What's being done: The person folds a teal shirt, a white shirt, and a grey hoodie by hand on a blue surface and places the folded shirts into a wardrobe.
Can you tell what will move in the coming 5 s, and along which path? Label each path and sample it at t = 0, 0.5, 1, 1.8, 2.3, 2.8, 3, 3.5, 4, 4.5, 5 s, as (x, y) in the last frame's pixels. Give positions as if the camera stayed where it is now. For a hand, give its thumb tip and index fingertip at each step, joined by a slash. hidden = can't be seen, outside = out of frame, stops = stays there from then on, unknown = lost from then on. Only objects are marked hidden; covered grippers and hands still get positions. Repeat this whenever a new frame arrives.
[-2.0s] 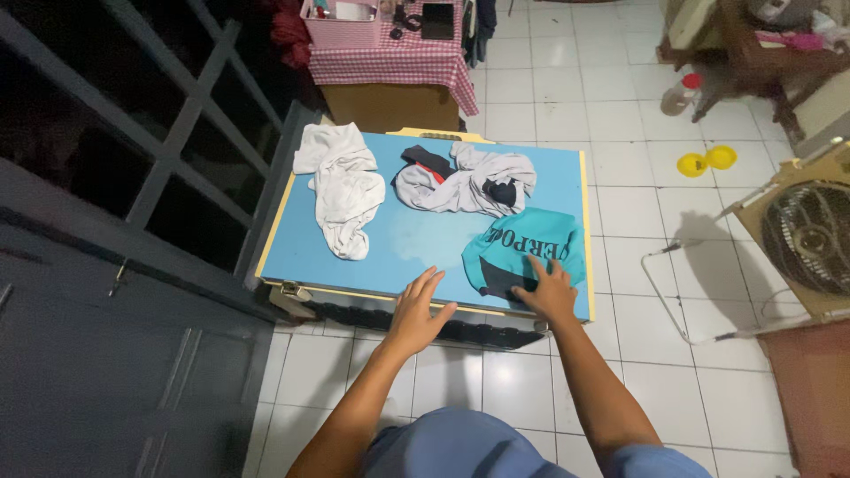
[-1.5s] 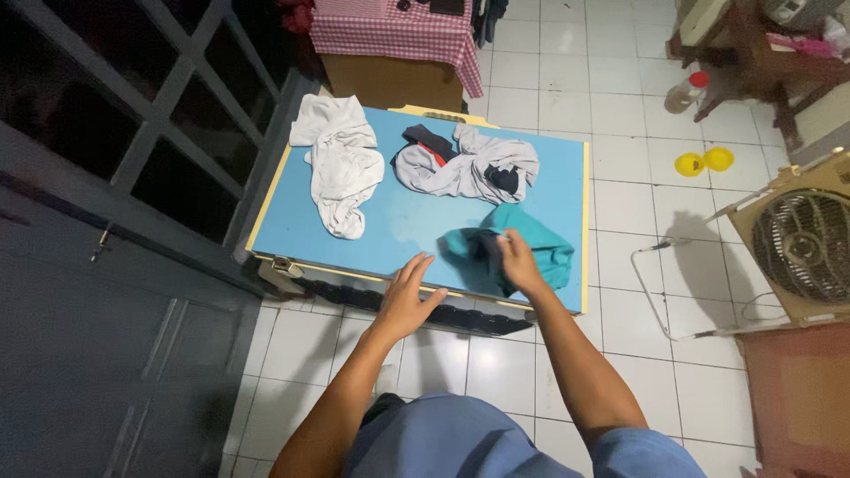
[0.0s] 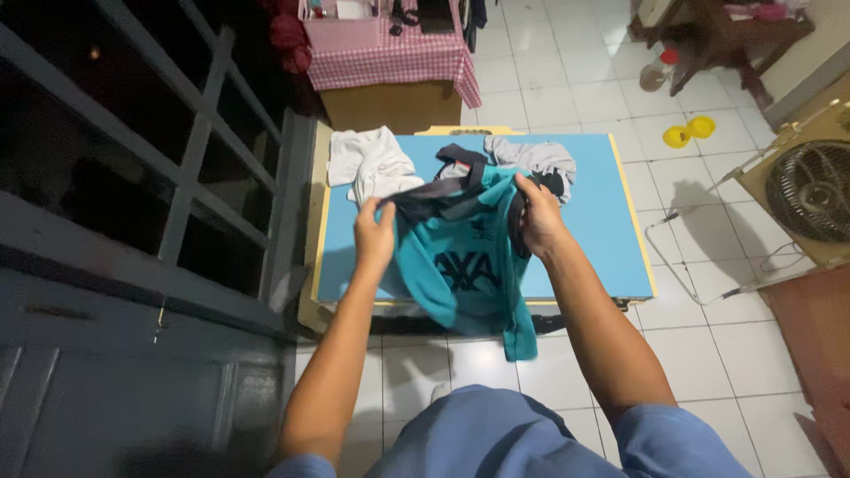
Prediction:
teal shirt with black trim: (465, 259) (494, 212) (466, 246) (503, 238) (526, 243) (509, 246) (514, 252) (506, 254) (483, 271) (529, 237) (501, 234)
left hand: (390, 202)/(387, 198) (446, 164)/(456, 158) (381, 181)/(386, 176) (514, 220)/(510, 212) (538, 210)/(525, 190) (523, 242)/(517, 239) (495, 227)/(497, 228) (420, 210)/(429, 208) (453, 258)/(440, 216) (465, 191)/(490, 196) (446, 172)/(458, 177)
right hand: (518, 171)/(520, 188) (574, 94)/(562, 99) (510, 290)/(507, 268) (548, 217)/(548, 203) (551, 217)/(549, 226) (548, 217)/(544, 226) (544, 214)/(537, 221) (578, 217)/(600, 205) (497, 226)/(491, 227) (559, 183)/(578, 158) (524, 208)/(522, 213)

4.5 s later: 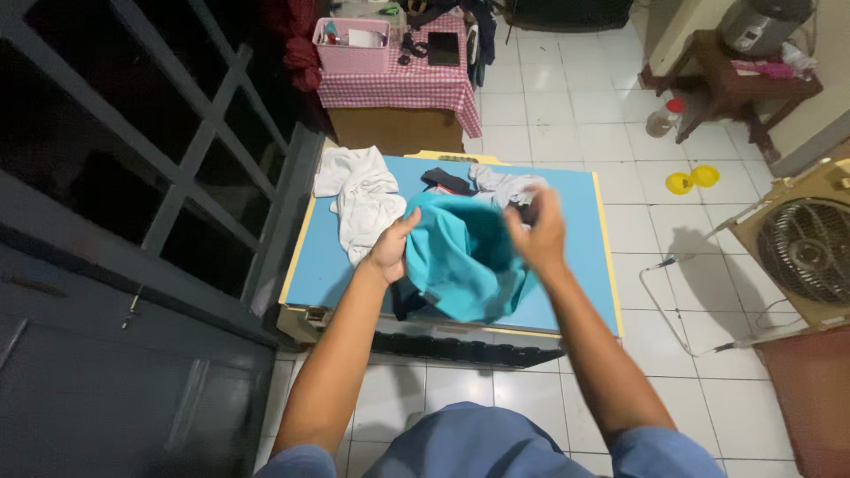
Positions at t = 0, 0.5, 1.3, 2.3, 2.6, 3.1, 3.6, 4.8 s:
teal shirt with black trim: (462, 259) (438, 253) (478, 266) (452, 258) (474, 280) (491, 265) (475, 268) (485, 270)
left hand: (415, 210)/(441, 218) (398, 190)/(413, 196) (468, 248)/(458, 245) (434, 186)/(436, 190) (471, 273)/(465, 263) (480, 291)/(475, 279) (442, 206)/(440, 201) (474, 244)/(477, 241)
right hand: (507, 212)/(525, 190) (478, 233)/(476, 238) (476, 195)/(477, 206) (485, 240)/(480, 232) (486, 212)/(478, 217) (503, 202)/(487, 211) (523, 225)/(546, 205) (520, 183)/(502, 194)

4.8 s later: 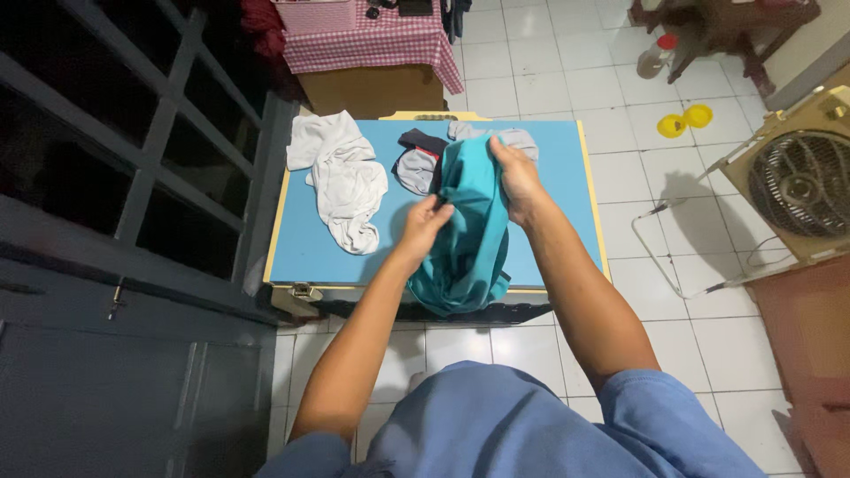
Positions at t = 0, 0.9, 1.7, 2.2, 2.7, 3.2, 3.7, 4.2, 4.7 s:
teal shirt with black trim: (465, 232) (433, 226) (434, 237) (438, 232) (443, 219) (426, 227) (444, 213) (450, 220) (451, 225)
left hand: (452, 207)/(455, 203) (401, 158)/(382, 119) (401, 212)/(403, 222) (389, 181)/(400, 184) (332, 163)/(345, 161) (351, 165)/(363, 160) (332, 174)/(346, 170) (329, 179)/(343, 174) (345, 182)/(356, 181)
right hand: (494, 139)/(476, 151) (438, 213)/(443, 206) (437, 184)/(431, 196) (481, 225)/(474, 206) (556, 198)/(548, 198) (497, 208)/(483, 217) (536, 193)/(530, 180) (582, 181)/(572, 197) (570, 175)/(548, 174)

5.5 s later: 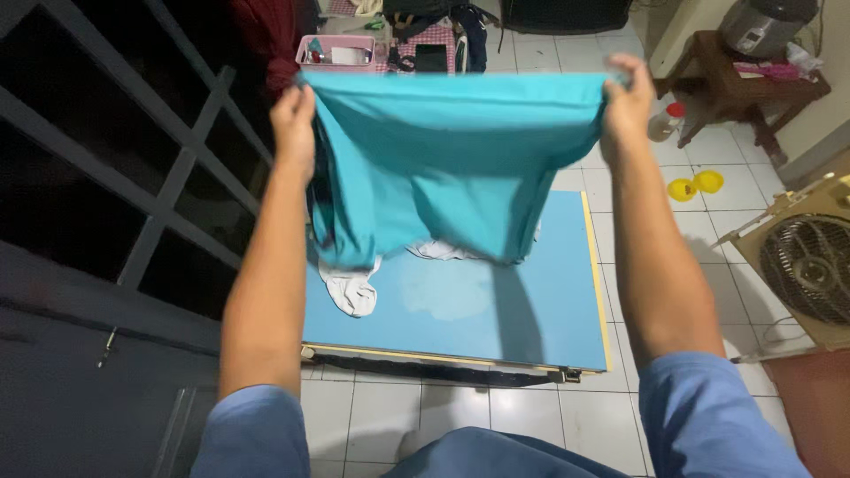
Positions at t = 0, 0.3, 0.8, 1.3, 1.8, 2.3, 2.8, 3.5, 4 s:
teal shirt with black trim: (445, 159) (466, 126) (450, 250) (450, 272) (459, 284) (457, 276) (458, 279) (457, 290) (462, 299)
left hand: (309, 89)/(317, 89) (306, 110)/(315, 102) (365, 316)/(363, 323) (380, 351)/(366, 345) (367, 289)/(363, 278) (381, 275)/(377, 258) (394, 217)/(407, 194) (391, 271)/(395, 256) (413, 323)/(408, 309)
right hand: (606, 91)/(613, 63) (633, 95)/(646, 69) (555, 310)/(549, 302) (545, 380)/(546, 360) (559, 311)/(564, 299) (539, 264)/(543, 236) (527, 241)/(521, 218) (554, 281)/(552, 273) (539, 305)/(572, 313)

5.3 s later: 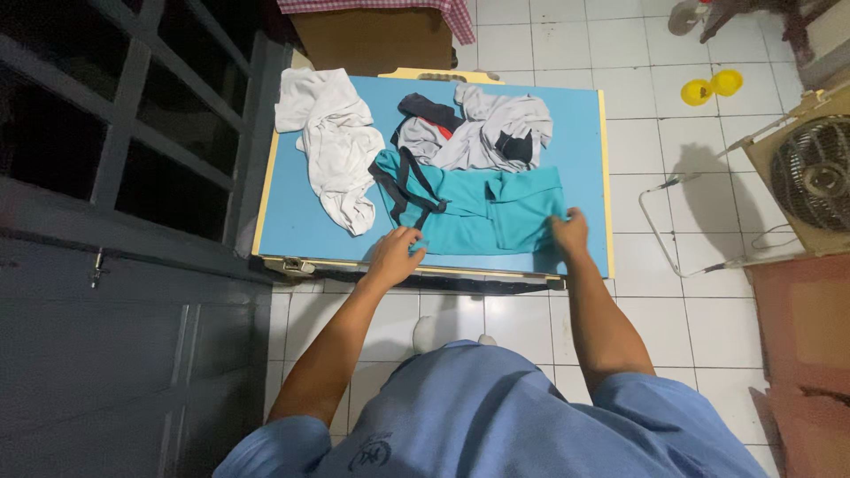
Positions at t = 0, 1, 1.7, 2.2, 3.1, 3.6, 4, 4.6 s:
teal shirt with black trim: (471, 208) (474, 215) (479, 207) (472, 204) (655, 298) (630, 259) (494, 217) (434, 363)
left hand: (424, 251)/(419, 239) (430, 258)/(426, 244) (427, 259)/(423, 248) (438, 224)/(427, 204) (655, 285)/(658, 283) (616, 248)/(624, 242) (479, 214)/(491, 202) (429, 375)/(409, 361)
right hand: (549, 212)/(569, 207) (506, 221)/(520, 219) (487, 217)/(521, 203) (486, 218)/(484, 203) (668, 315)/(676, 301) (647, 271)/(723, 264) (512, 216)/(510, 193) (441, 351)/(417, 338)

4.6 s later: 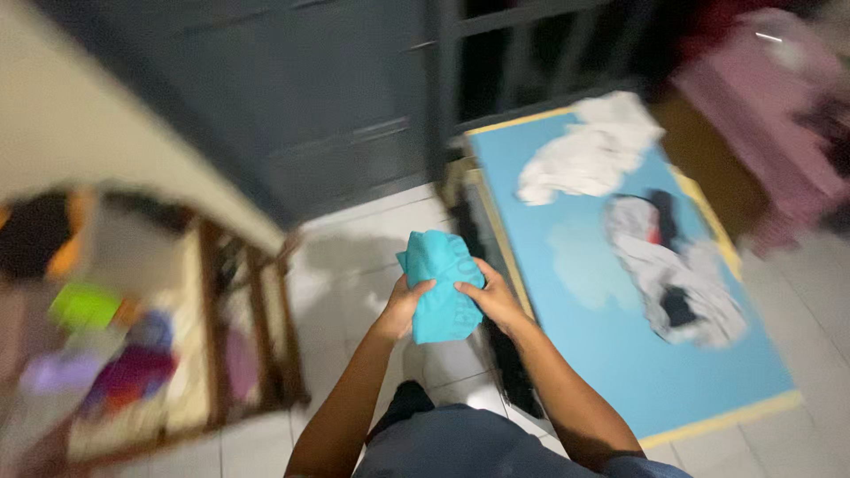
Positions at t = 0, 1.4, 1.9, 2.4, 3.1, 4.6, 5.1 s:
teal shirt with black trim: (442, 285) outside hidden hidden hidden hidden hidden
left hand: (433, 282)/(436, 268) outside unknown
right hand: (456, 285)/(458, 265) outside unknown

